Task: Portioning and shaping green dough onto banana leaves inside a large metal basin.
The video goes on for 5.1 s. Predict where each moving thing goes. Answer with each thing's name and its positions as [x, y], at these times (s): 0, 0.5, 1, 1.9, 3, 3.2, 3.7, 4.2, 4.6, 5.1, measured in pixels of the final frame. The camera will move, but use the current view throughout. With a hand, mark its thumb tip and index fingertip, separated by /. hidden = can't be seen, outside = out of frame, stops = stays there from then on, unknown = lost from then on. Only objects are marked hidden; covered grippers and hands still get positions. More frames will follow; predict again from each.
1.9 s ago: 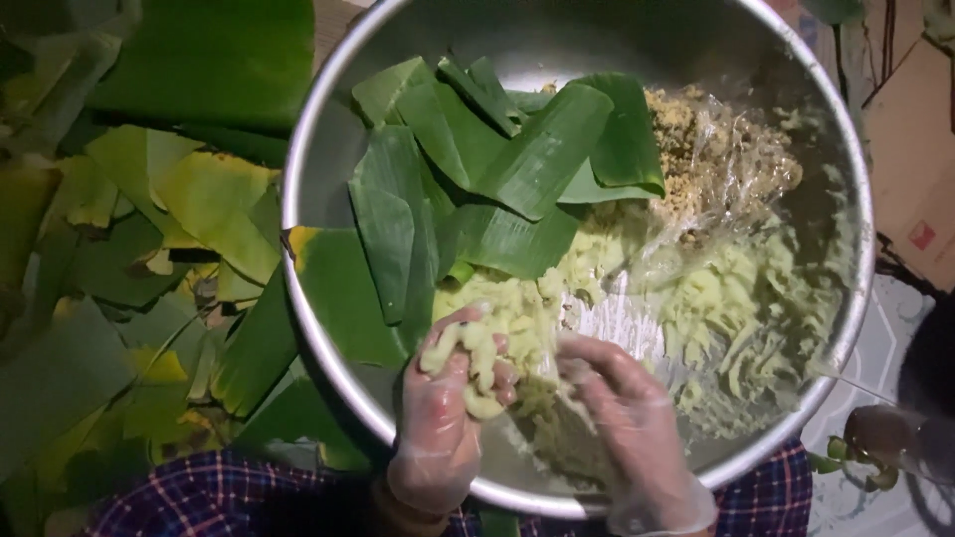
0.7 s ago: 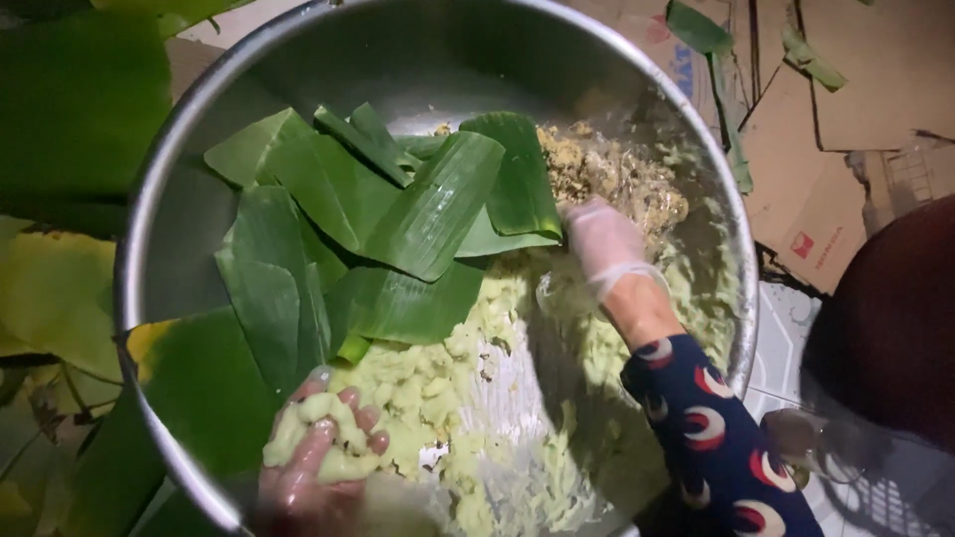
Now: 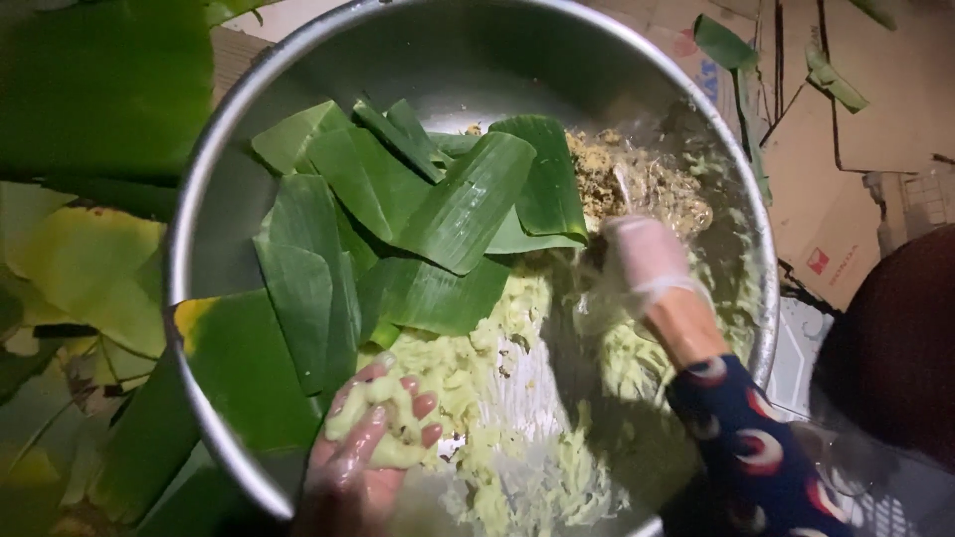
portion of pale green dough: [382, 419] [412, 439] [414, 444] [385, 425] [365, 456] [353, 449] [356, 455] [345, 471] [369, 471] [363, 467]
pinch of crumbly tan filling: hidden [438, 454] [430, 440] [392, 426] hidden hidden hidden hidden hidden hidden
left hand: [383, 418]/[390, 366] [378, 417]/[424, 381] [413, 450]/[431, 389] [363, 414]/[386, 365] [353, 450]/[374, 359] [345, 444]/[336, 353] [389, 452]/[320, 397] [375, 452]/[353, 370] [386, 458]/[355, 376] [393, 462]/[353, 384]
right hand: [601, 275]/[608, 249] [459, 451]/[441, 438] [442, 448]/[417, 416] [581, 205]/[568, 201] [378, 469]/[393, 403] [323, 492]/[395, 361] [353, 466]/[342, 410] [339, 490]/[327, 406] [389, 465]/[353, 421] [371, 453]/[355, 407]

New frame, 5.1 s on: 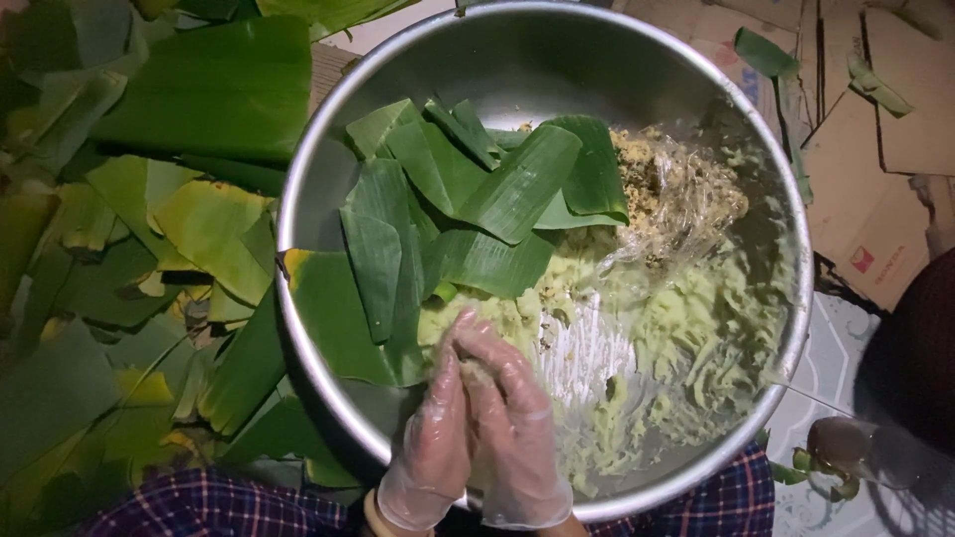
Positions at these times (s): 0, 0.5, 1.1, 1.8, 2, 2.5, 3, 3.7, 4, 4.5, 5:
left hand: [489, 383]/[461, 311] [496, 384]/[464, 312] [503, 391]/[466, 321] [507, 395]/[464, 327] [504, 400]/[463, 334] [513, 416]/[473, 347] [506, 418]/[477, 355] [498, 414]/[478, 360] [499, 412]/[476, 361] [500, 404]/[474, 355] [511, 400]/[477, 339]
right hand: [466, 379]/[456, 338] [450, 390]/[458, 326] [453, 396]/[452, 331] [451, 396]/[449, 337] [451, 395]/[449, 335] [452, 396]/[449, 334] [451, 396]/[444, 338] [450, 391]/[445, 340] [452, 395]/[445, 339] [453, 398]/[444, 338] [467, 394]/[446, 344]

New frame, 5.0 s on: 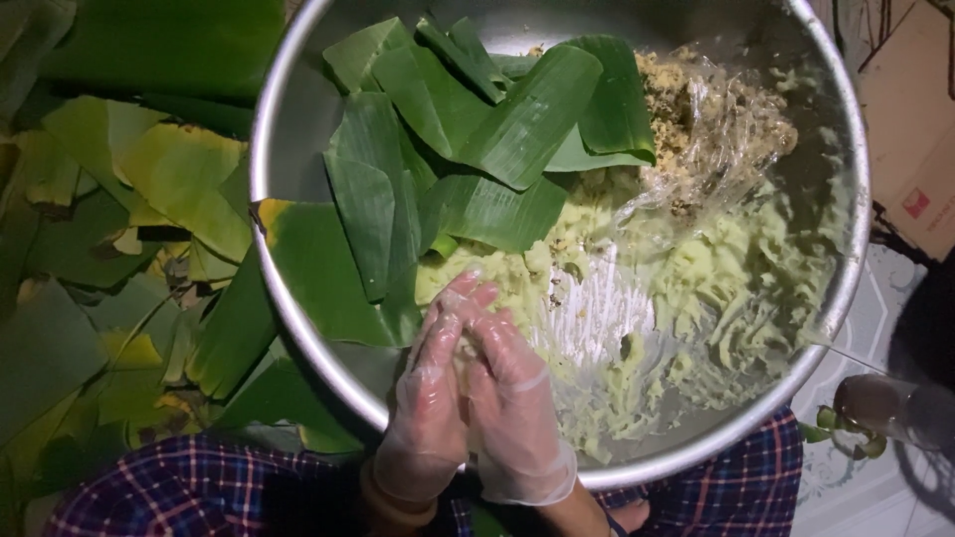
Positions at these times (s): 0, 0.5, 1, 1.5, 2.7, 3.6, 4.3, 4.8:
portion of pale green dough: [464, 352] [463, 346] [459, 347] [459, 344] [455, 346] [459, 338] [446, 347] [442, 336]
left hand: [513, 367]/[473, 300] [499, 363]/[475, 297] [498, 362]/[467, 303] [502, 360]/[470, 308] [462, 350]/[439, 288] [437, 327]/[426, 263] [442, 347]/[438, 289] [435, 348]/[425, 281]
right hand: [467, 358]/[442, 303] [459, 352]/[440, 301] [454, 355]/[439, 298] [453, 352]/[438, 298] [448, 351]/[443, 324] [459, 371]/[469, 274] [468, 365]/[450, 316] [468, 365]/[460, 297]

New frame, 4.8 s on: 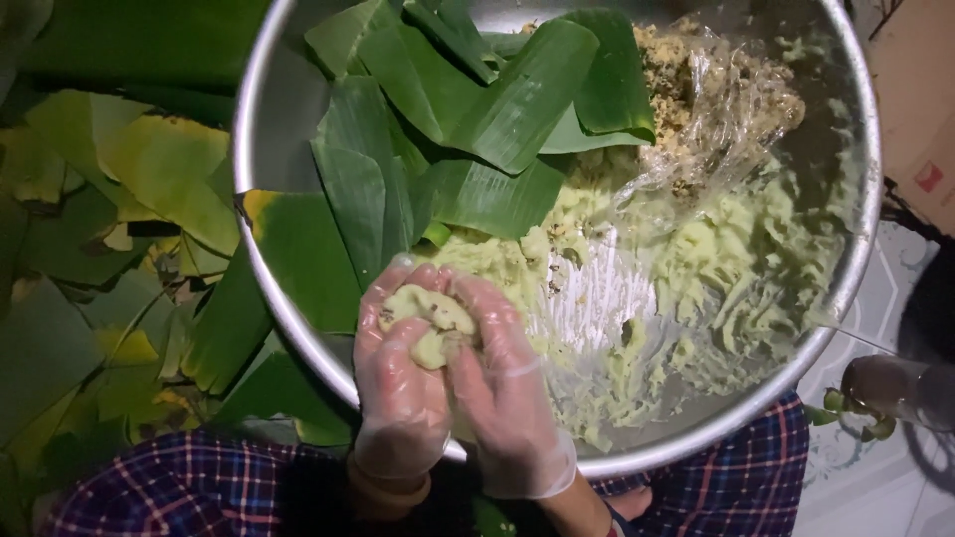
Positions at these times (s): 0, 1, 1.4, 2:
portion of pale green dough: [428, 322] [428, 330] [445, 329] [460, 349]
left hand: [421, 335]/[411, 266] [422, 331]/[418, 278] [444, 334]/[445, 272] [468, 333]/[442, 278]
right hand: [455, 352]/[445, 283] [452, 355]/[434, 332] [446, 348]/[440, 313] [460, 342]/[439, 311]

